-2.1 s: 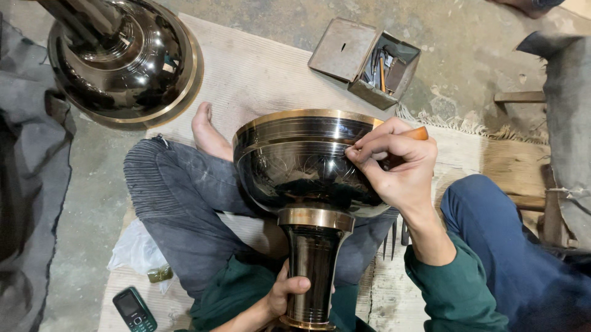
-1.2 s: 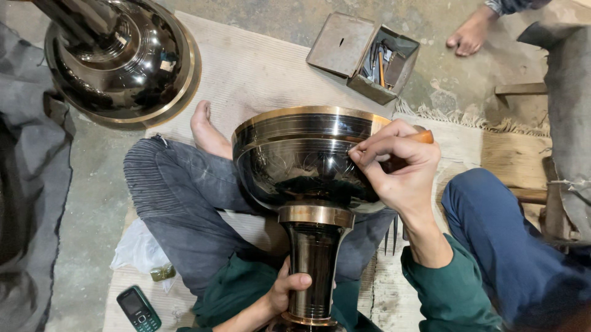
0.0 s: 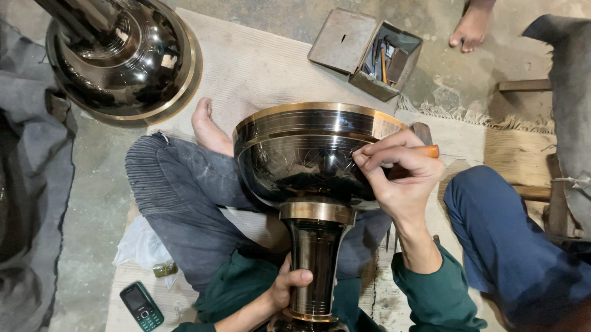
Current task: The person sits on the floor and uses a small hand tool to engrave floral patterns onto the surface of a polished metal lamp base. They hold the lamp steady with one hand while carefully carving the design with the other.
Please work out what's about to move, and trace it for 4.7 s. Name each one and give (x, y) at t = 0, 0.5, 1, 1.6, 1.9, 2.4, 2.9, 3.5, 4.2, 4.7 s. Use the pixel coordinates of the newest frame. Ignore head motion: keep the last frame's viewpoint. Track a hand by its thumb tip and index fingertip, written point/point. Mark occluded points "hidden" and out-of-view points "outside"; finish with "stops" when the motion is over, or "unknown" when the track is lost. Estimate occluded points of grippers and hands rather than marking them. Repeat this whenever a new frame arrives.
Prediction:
orange-handled engraving tool: (399, 153) (395, 160) (394, 160) (452, 161) (448, 177) (410, 182) (407, 183) (406, 183) stops
left hand: (307, 272)/(328, 262) (306, 272)/(326, 260) (306, 272)/(326, 261) (305, 271)/(325, 260) (306, 266)/(324, 256) (311, 271)/(304, 245) (316, 275)/(309, 246) (317, 275)/(308, 248) (316, 274)/(308, 244) (315, 273)/(309, 242)
right hand: (360, 155)/(366, 163) (359, 160)/(365, 169) (359, 164)/(364, 173) (421, 170)/(435, 173) (425, 178)/(439, 178) (383, 164)/(389, 170) (381, 165)/(386, 172) (377, 166)/(382, 175) (375, 168)/(379, 177) (373, 170)/(378, 178)

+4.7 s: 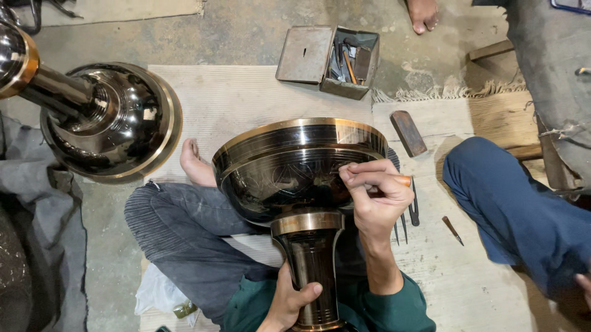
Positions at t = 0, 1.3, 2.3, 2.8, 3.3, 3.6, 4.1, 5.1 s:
orange-handled engraving tool: (375, 175) (402, 157) (372, 144) (375, 144) (375, 146) (379, 149) (384, 160) (386, 166)
left hand: (317, 282)/(312, 252) (320, 287)/(298, 251) (313, 284)/(312, 260) (312, 285)/(309, 260) (309, 285)/(291, 265) (309, 286)/(294, 264) (312, 285)/(292, 261) (311, 285)/(296, 258)
right hand: (344, 170)/(349, 178) (381, 152)/(379, 146) (343, 159)/(345, 148) (346, 156)/(349, 158) (344, 157)/(352, 164) (347, 159)/(355, 167) (351, 167)/(360, 176) (354, 168)/(363, 180)

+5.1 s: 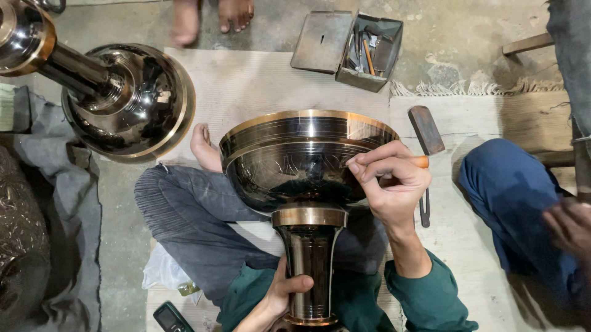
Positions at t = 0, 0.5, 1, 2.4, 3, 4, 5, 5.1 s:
orange-handled engraving tool: (389, 162) (385, 164) (445, 154) (370, 175) (371, 183) (366, 180) (358, 175) (357, 176)
left hand: (307, 278)/(297, 249) (307, 277)/(313, 250) (311, 277)/(310, 245) (307, 276)/(319, 256) stops
right hand: (355, 163)/(363, 176) (352, 166)/(359, 178) (415, 150)/(420, 144) (340, 161)/(345, 161) (340, 163)/(343, 170) (333, 163)/(335, 173) (326, 167)/(328, 175) (326, 167)/(328, 175)

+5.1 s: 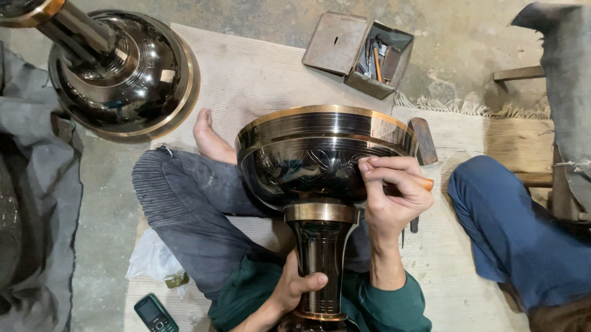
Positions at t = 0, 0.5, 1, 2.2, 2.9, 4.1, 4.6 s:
orange-handled engraving tool: (396, 174) (399, 174) (458, 155) (400, 133) (399, 134) (404, 144) (407, 150)
left hand: (322, 277)/(326, 251) (321, 277)/(327, 250) (330, 277)/(317, 238) (320, 275)/(324, 252) stops
right hand: (363, 163)/(367, 171) (364, 166)/(368, 175) (435, 141)/(436, 138) (369, 147)/(369, 133) (367, 146)/(376, 152) (369, 151)/(391, 164) (372, 155)/(395, 172)

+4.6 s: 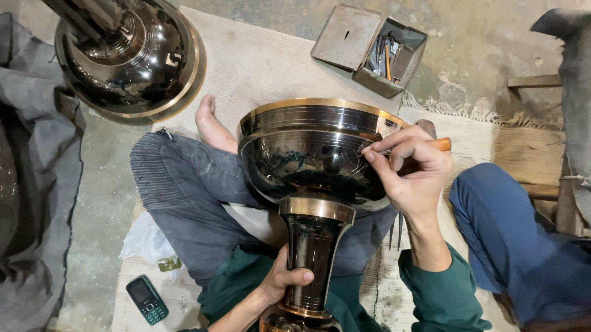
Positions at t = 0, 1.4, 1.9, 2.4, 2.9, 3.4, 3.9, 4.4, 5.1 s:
orange-handled engraving tool: (406, 148) (409, 160) (467, 162) (428, 138) (424, 180) (407, 181) (404, 180) (397, 178) (396, 177)
left hand: (307, 273)/(317, 250) (310, 268)/(319, 247) (321, 274)/(310, 229) (314, 272)/(318, 244) (314, 274)/(319, 244) (317, 278)/(325, 250) (318, 280)/(325, 249) stops
right hand: (371, 151)/(393, 169) (373, 159)/(395, 182) (438, 150)/(442, 141) (405, 133)/(404, 132) (400, 164)/(410, 161) (376, 159)/(382, 161) (372, 158)/(377, 163) (364, 158)/(369, 162) (361, 163)/(366, 169)

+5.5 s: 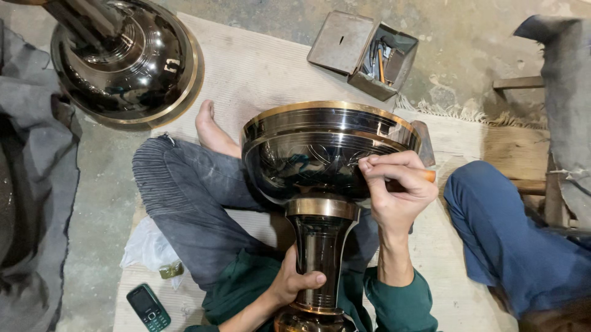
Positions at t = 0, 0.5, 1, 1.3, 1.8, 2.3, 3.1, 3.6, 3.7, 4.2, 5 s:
orange-handled engraving tool: (398, 171) (402, 122) (385, 116) (385, 116) (384, 117) (386, 115) (383, 112) (431, 148) (429, 149) (427, 148) (432, 155)
left hand: (320, 276)/(324, 245) (321, 277)/(324, 243) (324, 274)/(324, 247) (323, 274)/(324, 244) (324, 275)/(323, 246) (324, 275)/(322, 244) (323, 275)/(321, 246) (318, 271)/(319, 244) (318, 271)/(319, 246) (315, 270)/(312, 245) (315, 272)/(311, 244)
right hand: (364, 162)/(369, 167) (374, 138)/(375, 127) (365, 138)/(361, 134) (366, 135)/(361, 132) (369, 139)/(363, 138) (372, 142)/(368, 142) (375, 141)/(373, 144) (402, 153)/(413, 139) (398, 153)/(412, 134) (395, 151)/(407, 138) (400, 155)/(415, 158)

